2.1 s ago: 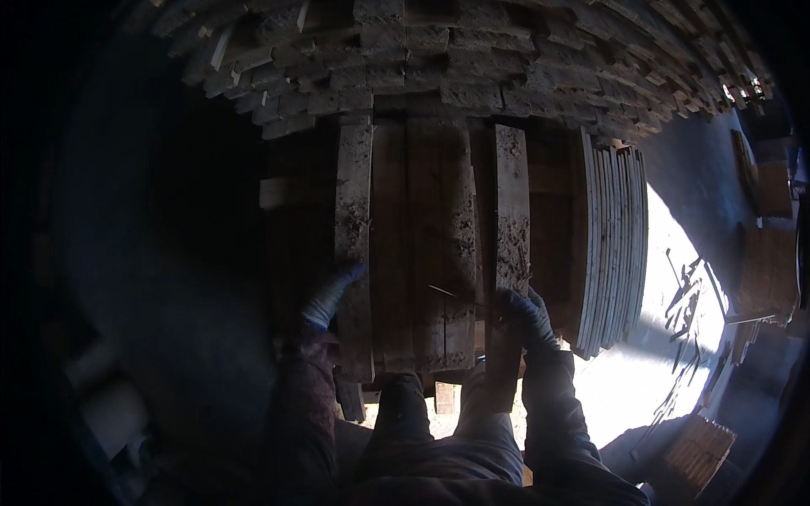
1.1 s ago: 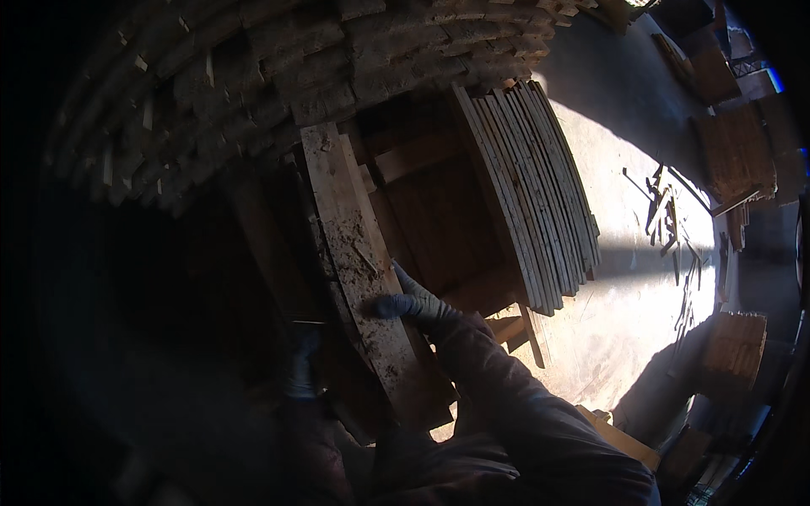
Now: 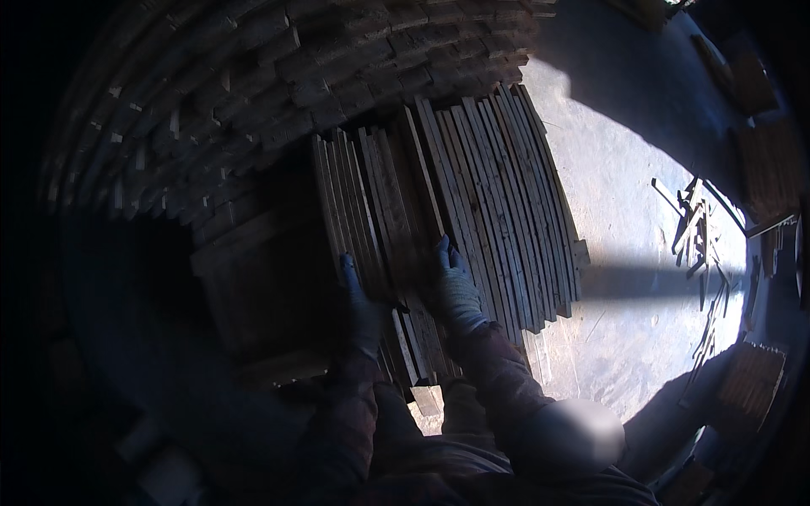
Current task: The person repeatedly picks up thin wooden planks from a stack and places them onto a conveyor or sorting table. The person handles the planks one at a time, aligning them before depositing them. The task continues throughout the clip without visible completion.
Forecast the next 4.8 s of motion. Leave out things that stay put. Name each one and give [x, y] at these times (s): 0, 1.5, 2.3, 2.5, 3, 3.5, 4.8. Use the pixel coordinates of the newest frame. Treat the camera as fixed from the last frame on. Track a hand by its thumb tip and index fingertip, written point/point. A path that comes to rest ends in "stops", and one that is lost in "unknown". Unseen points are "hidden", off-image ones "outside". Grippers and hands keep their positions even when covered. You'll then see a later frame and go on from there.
bundle of thin wooden planks: [504, 213] [472, 228] [460, 219] [475, 218] [460, 231] [457, 224] outside
left hand: [394, 291]/[348, 255] [372, 264]/[366, 260] [368, 270]/[362, 265] [372, 262]/[374, 267] [361, 273]/[367, 275] [342, 238]/[349, 243] outside
right hand: [420, 284]/[446, 237] [563, 242]/[519, 246] [582, 218]/[574, 201] [577, 214]/[570, 196] [558, 225]/[547, 216] [552, 259]/[544, 257] outside

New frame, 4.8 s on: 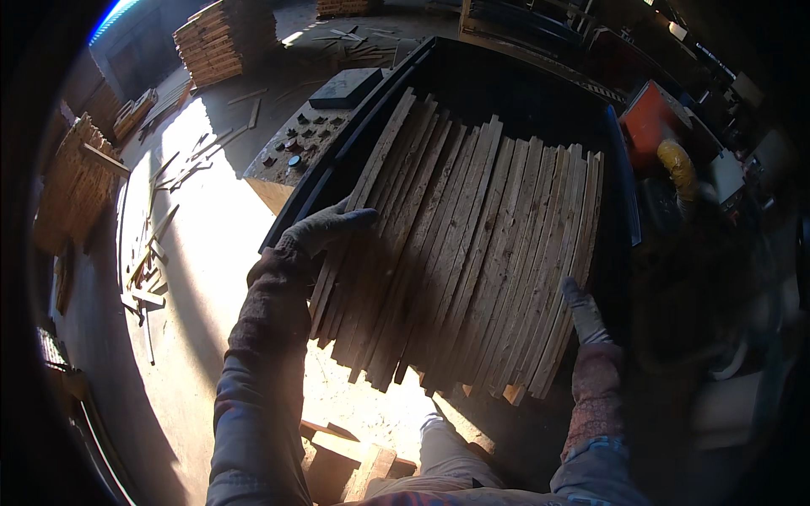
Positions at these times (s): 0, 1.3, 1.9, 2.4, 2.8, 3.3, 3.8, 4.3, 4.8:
left hand: [352, 254]/[354, 241] outside unknown
right hand: [560, 315]/[561, 309] outside unknown

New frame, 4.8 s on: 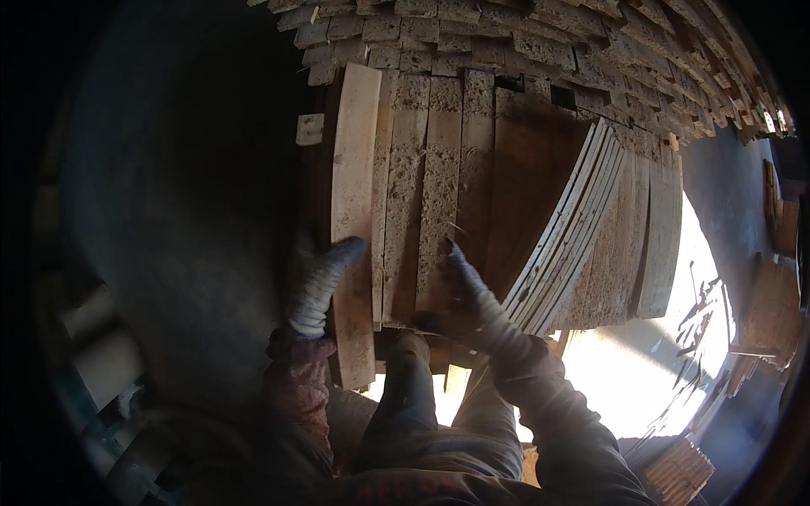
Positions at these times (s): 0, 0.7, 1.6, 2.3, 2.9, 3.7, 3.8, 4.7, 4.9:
bundle of thin wooden planks: [570, 234] [570, 234] [570, 234] [570, 234] [570, 234] [570, 234] [570, 234] [573, 249] [577, 249]
small bunch of wooden planks: [353, 225] [495, 217] [518, 217] hidden hidden hidden hidden hidden hidden
pair of wooden planks: [468, 202] [592, 240] hidden hidden hidden hidden hidden hidden hidden
small bunch of wooden planks: hidden hidden [692, 285] [677, 240] [658, 232] [652, 250] [652, 265] hidden hidden
small bunch of wooden planks: hidden hidden hidden [330, 186] [316, 225] [374, 223] [446, 199] hidden hidden
dusty wooden plank: hidden hidden hidden hidden hidden [435, 192] [434, 193] [429, 201] [427, 230]
left hand: [343, 238]/[343, 225] [496, 241]/[479, 224] [518, 219]/[496, 216] [335, 204]/[321, 192] [321, 222]/[320, 218] [379, 276]/[354, 253] [451, 254]/[420, 218] [446, 205]/[401, 193] [432, 238]/[436, 231]
right hand: [426, 314]/[450, 244] [597, 293]/[612, 261] [679, 325]/[678, 320] [680, 246]/[672, 243] [661, 223]/[650, 220] [662, 248]/[646, 237] [663, 271]/[656, 249] [616, 268]/[635, 250] [618, 270]/[639, 251]

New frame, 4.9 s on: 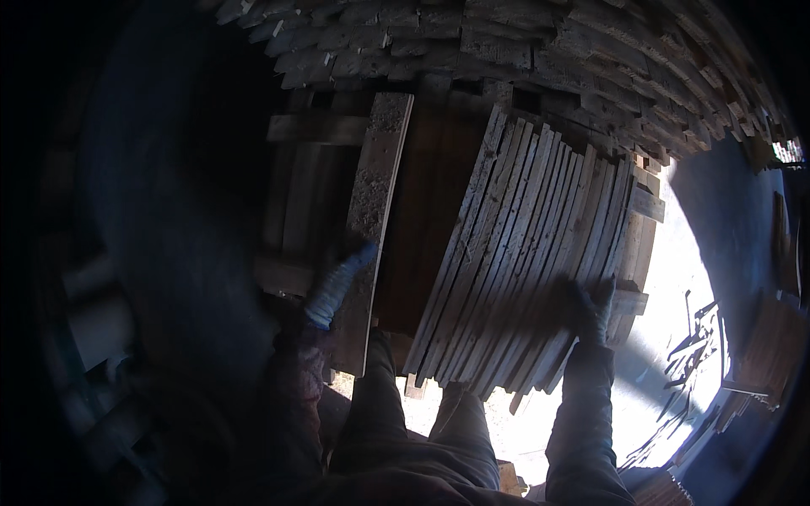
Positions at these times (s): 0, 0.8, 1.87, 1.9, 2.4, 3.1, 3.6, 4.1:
bundle of thin wooden planks: [525, 259] [506, 256] [481, 271] [489, 275] outside outside outside outside
left hand: [367, 234]/[375, 229] [422, 256]/[394, 226] [382, 230]/[383, 224] [389, 232]/[390, 226] [551, 433]/[555, 423] outside outside outside
right hand: [574, 286]/[602, 269] [569, 312]/[580, 291] [533, 350]/[566, 320] [536, 358]/[568, 328] outside outside outside outside

